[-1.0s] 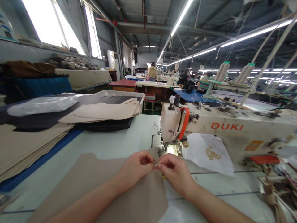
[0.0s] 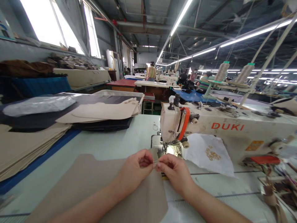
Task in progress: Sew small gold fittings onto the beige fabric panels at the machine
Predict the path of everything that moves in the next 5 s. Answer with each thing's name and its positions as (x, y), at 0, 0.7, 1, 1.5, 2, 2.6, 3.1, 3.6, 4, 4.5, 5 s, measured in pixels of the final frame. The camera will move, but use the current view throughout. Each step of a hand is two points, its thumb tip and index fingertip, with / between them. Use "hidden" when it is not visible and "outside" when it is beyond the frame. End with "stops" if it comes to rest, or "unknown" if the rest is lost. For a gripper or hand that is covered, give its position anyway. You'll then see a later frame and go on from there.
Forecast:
beige fabric panel: (103, 186) (103, 186) (103, 186) (103, 186) (103, 186) (100, 192) (98, 201) (99, 201) (100, 201) (100, 196) (105, 191)
small beige fabric tab: (157, 163) (157, 164) (157, 165) (157, 163) (157, 163) (158, 163) (159, 164) (160, 164) (161, 168) hidden hidden
left hand: (156, 165)/(152, 165) (150, 167)/(152, 172) (155, 167)/(156, 168) (154, 164)/(155, 166) (152, 166)/(156, 161) (149, 171)/(155, 154) (153, 168)/(156, 170) (155, 166)/(157, 172) (155, 166)/(158, 172) (157, 167)/(157, 172) (158, 166)/(159, 171)
right hand: (158, 165)/(159, 167) (159, 165)/(158, 170) (158, 165)/(157, 169) (158, 164)/(156, 168) (160, 167)/(159, 172) (161, 165)/(160, 167) (160, 167)/(160, 169) (163, 166)/(162, 170) (166, 192)/(166, 190) (161, 194)/(158, 190) (162, 192)/(157, 191)

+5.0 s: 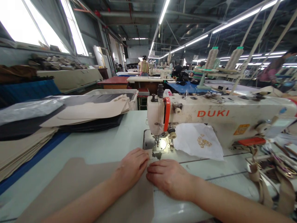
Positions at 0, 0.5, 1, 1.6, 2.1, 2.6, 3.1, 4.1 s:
beige fabric panel: (93, 189) (94, 187) (95, 186) (87, 195) (103, 178) (113, 164) (115, 161) (114, 166)
left hand: (148, 159)/(150, 164) (149, 158)/(150, 163) (150, 158)/(151, 162) (147, 160)/(152, 163) (154, 153)/(157, 156) (157, 145)/(159, 148) (157, 143)/(159, 146) (154, 147)/(158, 146)

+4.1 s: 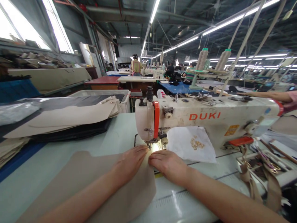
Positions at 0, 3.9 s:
beige fabric panel: (95, 185) (91, 115)
right hand: (152, 168)/(150, 168) (145, 191)/(140, 188)

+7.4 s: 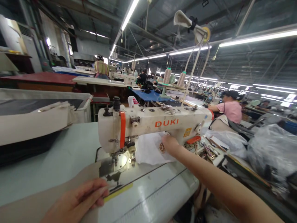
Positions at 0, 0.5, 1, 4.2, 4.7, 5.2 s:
small gold ring fitting: hidden (161, 142) (126, 174) hidden hidden (106, 180)
small beige fabric tab: hidden (111, 187) (108, 190) hidden hidden (108, 179)
right hand: (159, 145)/(160, 140) (159, 143)/(159, 144) (126, 174)/(125, 176) unknown

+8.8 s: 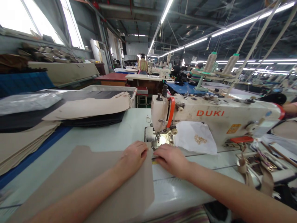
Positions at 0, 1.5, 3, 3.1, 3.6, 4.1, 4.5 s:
beige fabric panel: (95, 178) (99, 172) (98, 174) (99, 174) (98, 174) (96, 176) (111, 165)
left hand: (144, 151)/(147, 154) (146, 150)/(148, 154) (147, 149)/(149, 153) (147, 149)/(149, 153) (148, 149)/(149, 153) (146, 151)/(151, 153) (155, 147)/(159, 148)
right hand: (156, 159)/(154, 159) (150, 170)/(151, 171) (151, 167)/(148, 167) (151, 166)/(148, 167) (151, 165)/(149, 167) (150, 162)/(150, 162) (158, 156)/(159, 157)

